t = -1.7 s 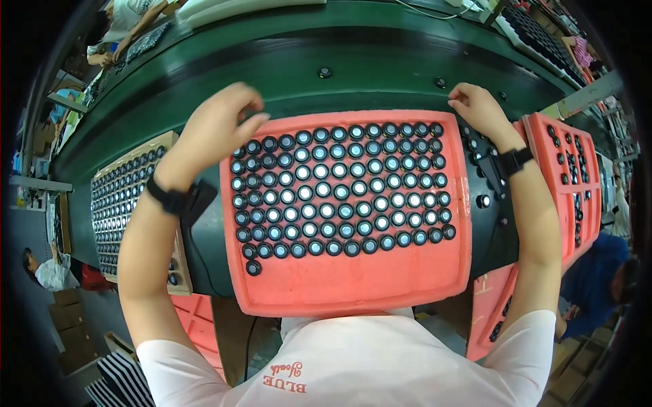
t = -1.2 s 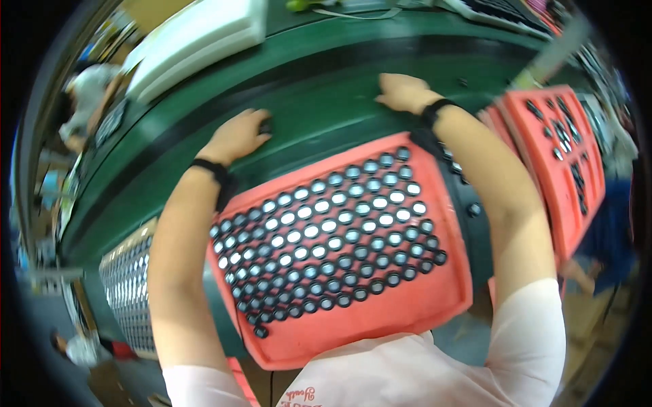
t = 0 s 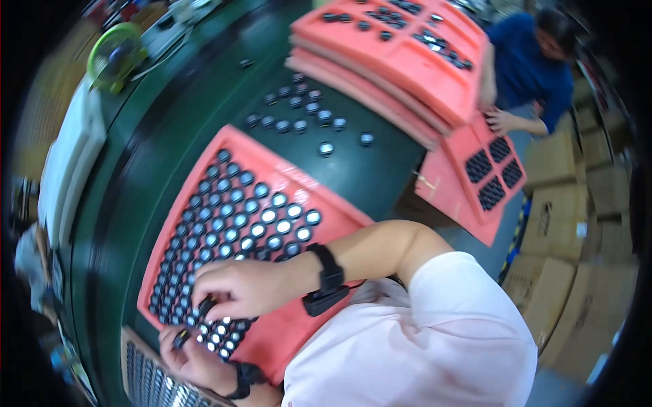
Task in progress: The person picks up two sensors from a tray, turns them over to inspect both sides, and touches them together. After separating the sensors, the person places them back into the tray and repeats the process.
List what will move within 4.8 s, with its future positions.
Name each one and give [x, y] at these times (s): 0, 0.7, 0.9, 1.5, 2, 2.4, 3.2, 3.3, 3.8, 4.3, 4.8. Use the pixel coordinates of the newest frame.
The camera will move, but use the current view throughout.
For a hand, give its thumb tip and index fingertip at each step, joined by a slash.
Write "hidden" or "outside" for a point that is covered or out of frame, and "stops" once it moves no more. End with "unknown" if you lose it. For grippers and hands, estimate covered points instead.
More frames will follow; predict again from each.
round black sensor: [180, 339] [227, 314] [219, 313] [223, 312] [226, 309] [224, 310] [232, 313] [232, 313] [228, 314] [213, 332] [250, 367]
round black sensor: [207, 306] [235, 300] [226, 297] [226, 299] [227, 296] [227, 298] [239, 296] [237, 296] [232, 296] [236, 299] [253, 344]
left hand: [180, 336]/[170, 328] [236, 317]/[221, 306] [231, 321]/[205, 307] [235, 322]/[200, 307] [234, 322]/[217, 314] [235, 321]/[216, 321] [237, 316]/[216, 307] [237, 316]/[216, 308] [233, 319]/[218, 316] [217, 335]/[195, 329] [250, 374]/[239, 369]
right hand: [217, 319]/[202, 305] [248, 307]/[227, 299] [247, 305]/[225, 294] [248, 306]/[221, 292] [249, 306]/[232, 295] [248, 308]/[231, 297] [250, 299]/[230, 293] [247, 301]/[231, 293] [244, 301]/[229, 291] [248, 308]/[230, 298] [268, 340]/[248, 343]

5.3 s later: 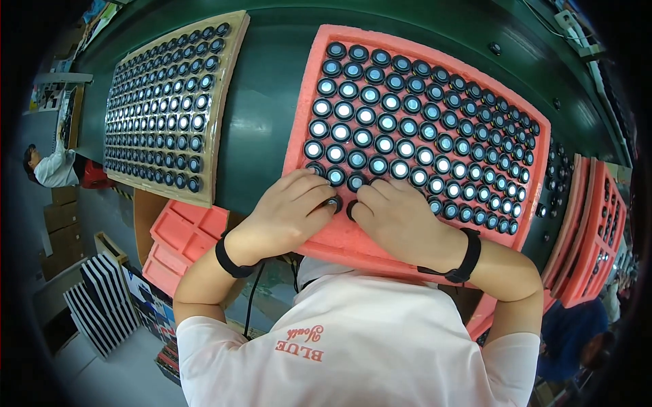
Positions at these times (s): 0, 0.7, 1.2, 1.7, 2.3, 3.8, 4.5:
round black sensor: [495, 48] [495, 48] [495, 48] [446, 28] [444, 4] [435, 180] [444, 177]
round black sensor: [556, 103] [556, 103] [556, 103] [532, 83] [543, 102] [489, 188] [495, 183]
left hand: [322, 215]/[331, 206] [329, 200]/[334, 191] [423, 31]/[422, 21] [446, 25]/[447, 18] [444, 11]/outside [449, 187]/[469, 164] [448, 191]/[473, 150]
right hand: [369, 219]/[366, 214] [383, 205]/[382, 190] [542, 109]/[547, 101] [529, 85]/[537, 83] [527, 112]/[530, 81] [467, 195]/[481, 175] [470, 201]/[498, 176]

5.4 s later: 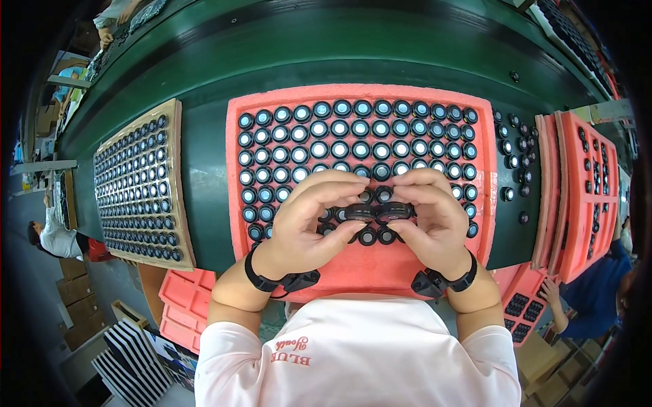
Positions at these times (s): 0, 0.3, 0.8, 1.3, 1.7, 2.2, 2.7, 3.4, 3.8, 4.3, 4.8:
round black sensor: [358, 212] [358, 217] [355, 216] [316, 203] [273, 188] [267, 245] [297, 261] [333, 274] [336, 274] [379, 230] hidden
round black sensor: [395, 211] [393, 216] [395, 213] [395, 213] [383, 219] [313, 256] hidden hidden hidden hidden [314, 254]
right hand: [388, 227]/[397, 196] [386, 227]/[389, 204] [388, 223]/[391, 202] [390, 223]/[388, 200] [386, 230]/[388, 215] [333, 265]/[318, 257] [333, 262]/[322, 249] [343, 271]/[338, 261] unknown

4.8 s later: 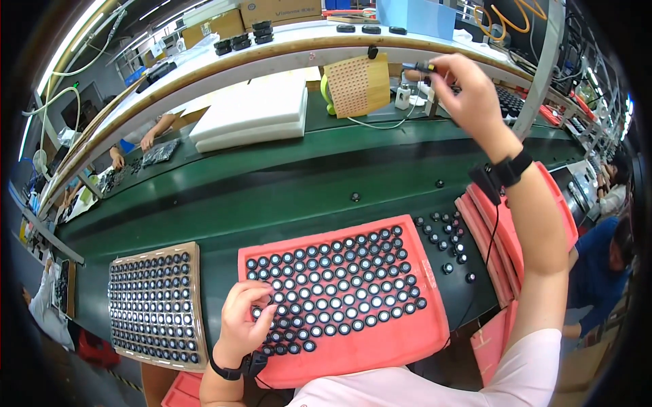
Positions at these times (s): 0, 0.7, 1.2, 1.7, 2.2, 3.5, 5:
round black sensor: [424, 67] [436, 37] hidden hidden hidden hidden hidden
round black sensor: [354, 196] [354, 196] [354, 196] [325, 201] [317, 202] [325, 308] [327, 310]
round black sensor: [439, 183] [439, 183] [439, 183] [414, 188] [399, 194] [352, 307] [353, 305]
left hand: [273, 307]/[270, 292] [267, 306]/[265, 296] [298, 237]/[300, 230] [325, 206]/[322, 198] [317, 211]/[316, 199] [331, 318]/[330, 299] [330, 319]/[331, 305]
right hand: [438, 76]/[436, 65] [448, 50]/[430, 29] [440, 141]/[426, 124] [414, 191]/[414, 182] [399, 197]/[395, 189] [349, 316]/[348, 300] [350, 311]/[344, 298]

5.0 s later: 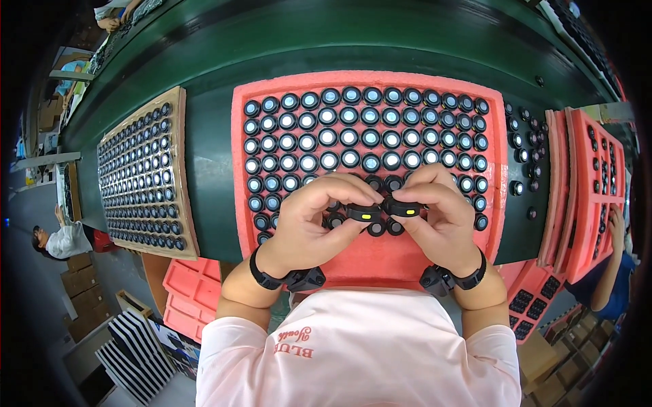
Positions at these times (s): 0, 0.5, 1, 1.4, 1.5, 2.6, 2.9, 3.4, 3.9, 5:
round black sensor: [364, 213] [365, 206] [332, 232] [349, 254] [348, 251] [342, 242] stops
round black sensor: [403, 208] [402, 204] [390, 225] [364, 256] [360, 250] [360, 243] stops
round black sensor: [539, 80] [539, 80] [539, 80] [539, 80] [539, 80] [539, 80] [539, 80] [508, 83] [467, 89] [389, 198]
round black sensor: hidden hidden hidden hidden hidden [511, 110] [504, 103] hidden hidden [404, 184]
left hand: [363, 224]/[371, 204] [367, 215]/[374, 189] [331, 243]/[339, 221] [340, 262]/[344, 249] [340, 258]/[345, 246] [326, 241]/[330, 225] [327, 234]/[327, 219] [306, 216]/[310, 206] [334, 197]/[338, 181] [342, 196]/[339, 178]
right hand: [396, 216]/[395, 195] [397, 213]/[399, 189] [391, 236]/[390, 209] [376, 261]/[369, 251] [375, 257]/[368, 248] [507, 136]/[510, 128] [502, 106]/[505, 94] [474, 52]/[480, 48] [440, 101]/[436, 73] [389, 200]/[392, 163]

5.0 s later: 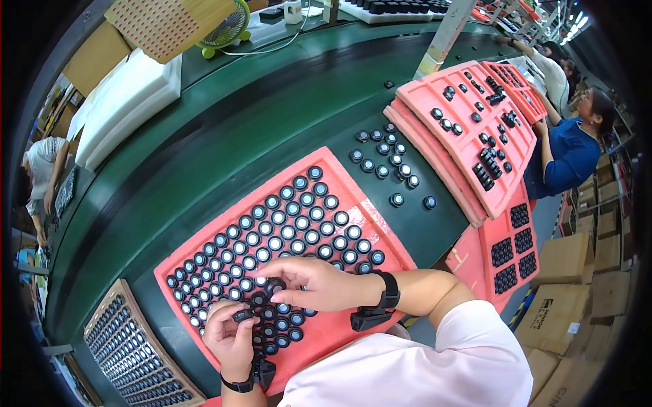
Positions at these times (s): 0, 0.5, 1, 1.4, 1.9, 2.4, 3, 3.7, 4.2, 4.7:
round black sensor: [242, 315] [244, 323] [245, 322] [244, 319] [247, 318] [248, 320] [251, 321] [233, 327] [258, 322] hidden
round black sensor: [275, 288] [281, 303] [278, 305] [275, 301] [274, 303] [275, 304] [279, 304] [286, 301] [291, 309] [326, 319]
left hand: [251, 316]/[240, 306] [260, 323]/[249, 311] [267, 323]/[254, 308] [269, 325]/[244, 303] [271, 325]/[249, 306] [273, 320]/[256, 300] [271, 321]/[261, 308] [256, 323]/[243, 314] [278, 326]/[265, 311] [315, 347]/[320, 337]
right hand: [275, 303]/[261, 279] [286, 316]/[271, 303] [293, 312]/[275, 300] [293, 308]/[275, 291] [292, 312]/[276, 293] [288, 310]/[275, 292] [291, 307]/[275, 296] [295, 307]/[284, 294] [305, 312]/[288, 297] [350, 316]/[334, 314]

